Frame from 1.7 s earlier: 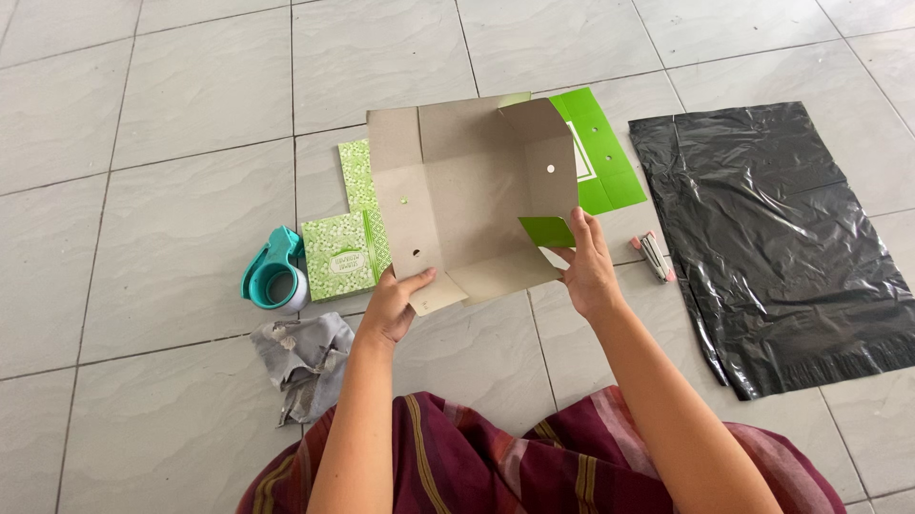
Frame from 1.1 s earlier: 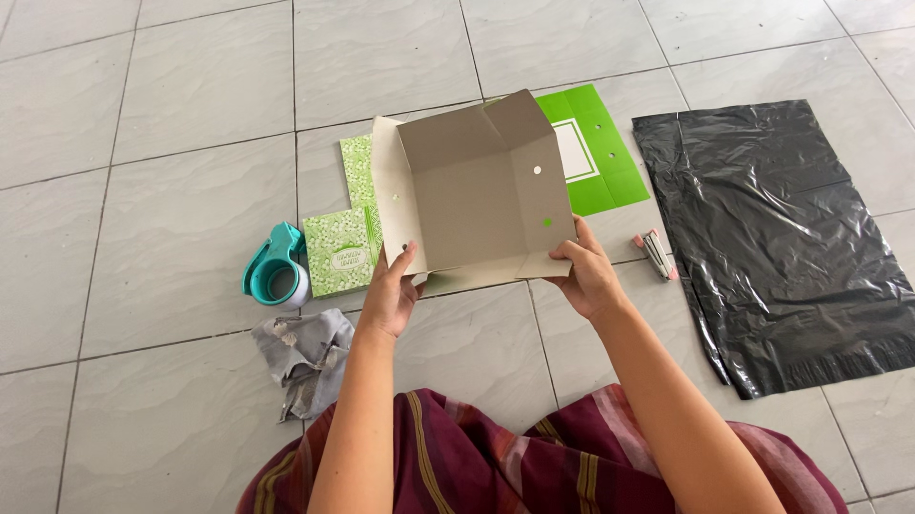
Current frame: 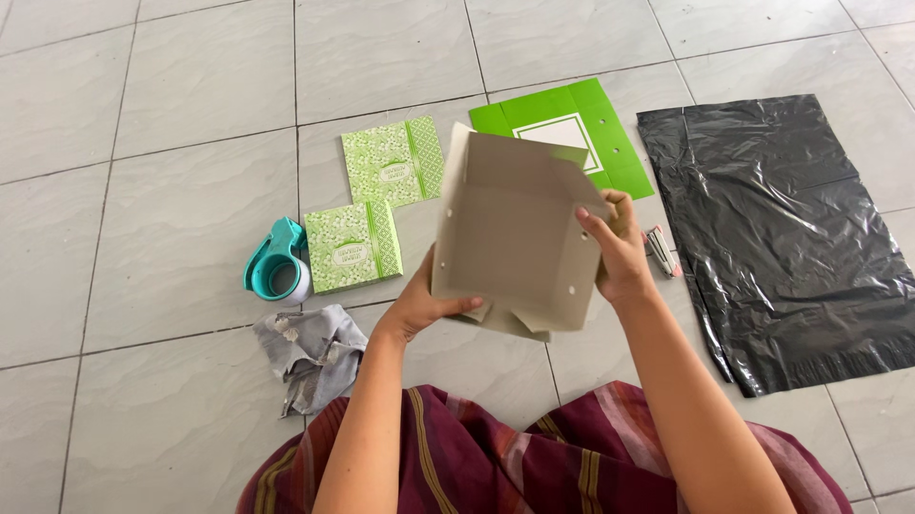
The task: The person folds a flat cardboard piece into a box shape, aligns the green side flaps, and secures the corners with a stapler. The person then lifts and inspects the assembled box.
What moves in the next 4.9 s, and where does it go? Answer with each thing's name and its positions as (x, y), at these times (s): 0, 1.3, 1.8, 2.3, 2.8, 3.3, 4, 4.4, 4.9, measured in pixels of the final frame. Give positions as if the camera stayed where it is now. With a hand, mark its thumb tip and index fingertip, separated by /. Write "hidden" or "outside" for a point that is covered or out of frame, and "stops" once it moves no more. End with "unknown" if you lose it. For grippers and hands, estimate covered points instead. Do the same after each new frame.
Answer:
green cardboard box with gray interior: (515, 233) (493, 288) (495, 308) (495, 315) (462, 267) (480, 266) (484, 251) (498, 263) (504, 268)
left hand: (479, 305)/(455, 235) (437, 234)/(410, 208) (459, 242)/(444, 256) (484, 259)/(482, 242) (395, 228)/(390, 226) (423, 238)/(410, 223) (431, 240)/(415, 200) (446, 248)/(434, 203) (446, 235)/(438, 200)
right hand: (582, 213)/(596, 194) (522, 245)/(514, 230) (522, 238)/(513, 241) (512, 240)/(511, 245) (510, 255)/(520, 206) (533, 242)/(529, 217) (550, 225)/(554, 198) (553, 222)/(554, 190) (563, 216)/(552, 197)

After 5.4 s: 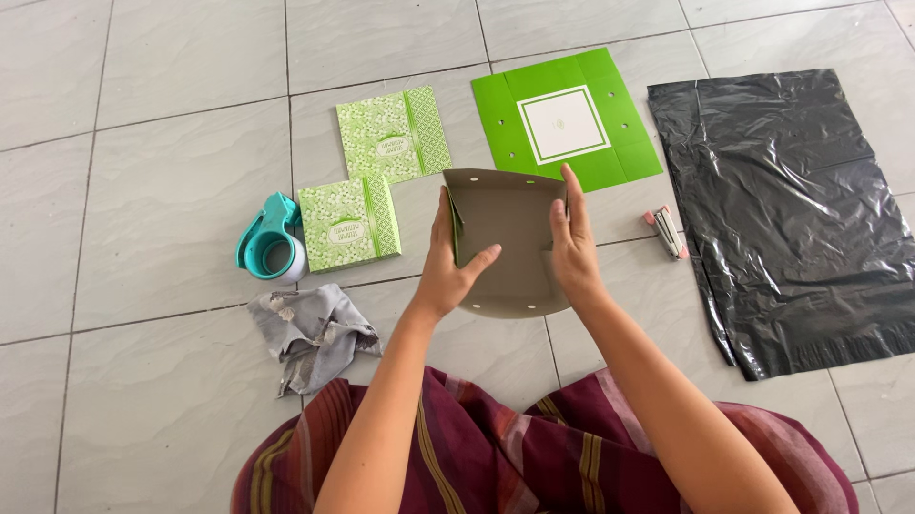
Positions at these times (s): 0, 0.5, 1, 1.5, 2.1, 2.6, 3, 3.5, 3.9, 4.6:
green cardboard box with gray interior: (506, 243) (485, 238) (490, 242) (471, 220) (475, 224) (460, 224) (454, 224) (460, 229) (460, 237) (460, 237)
small pink and metal stapler: (666, 233) (666, 233) (666, 233) (666, 233) (625, 242) (617, 247) (617, 247) (627, 246) (576, 208) (482, 246)
left hand: (502, 250)/(445, 184) (426, 220)/(421, 188) (430, 234)/(427, 206) (431, 253)/(395, 237) (414, 262)/(420, 214) (458, 285)/(455, 278) (484, 281)/(486, 265) (485, 286)/(489, 283) (511, 253)/(492, 223) (484, 240)/(483, 228)
right hand: (557, 205)/(565, 170) (528, 260)/(544, 168) (546, 232)/(568, 181) (599, 219)/(626, 182) (614, 247)/(624, 217) (533, 269)/(512, 263) (514, 279)/(493, 274) (608, 247)/(636, 225) (561, 218)/(580, 202) (483, 243)/(489, 228)

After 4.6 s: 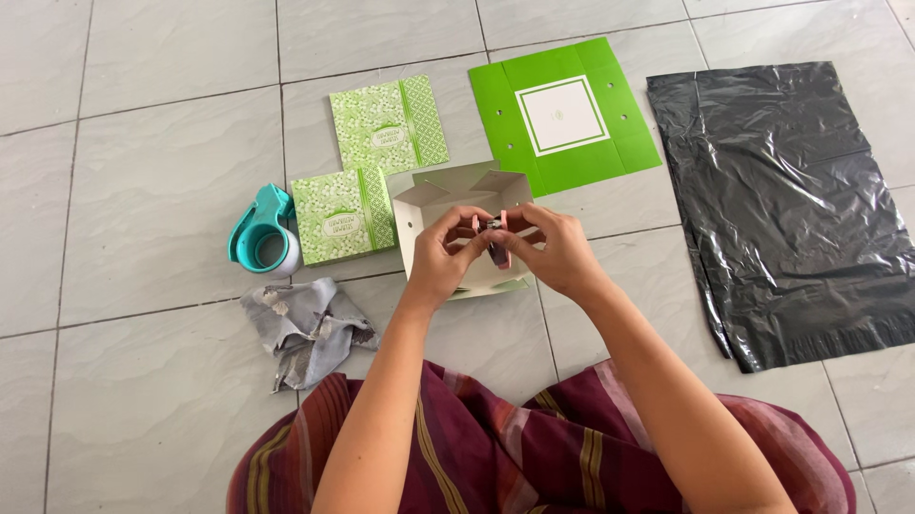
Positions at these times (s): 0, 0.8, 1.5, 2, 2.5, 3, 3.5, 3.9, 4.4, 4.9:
small pink and metal stapler: (493, 240) (488, 244) (491, 249) (494, 242) (500, 234) (475, 262) (478, 238) (578, 231) (528, 258) (517, 270)
left hand: (495, 234)/(494, 220) (458, 212)/(470, 206) (473, 213)/(487, 212) (464, 211)/(474, 206) (450, 208)/(457, 209) (446, 224)/(448, 224) (465, 231)/(460, 228) (491, 314)/(500, 264) (480, 278)/(493, 269) (495, 282)/(494, 268)
right hand: (494, 236)/(500, 221) (531, 220)/(526, 186) (498, 245)/(493, 234) (498, 238)/(535, 176) (575, 196)/(701, 109) (515, 287)/(508, 273) (473, 258)/(477, 208) (563, 247)/(577, 232) (506, 275)/(523, 253) (524, 274)/(522, 264)

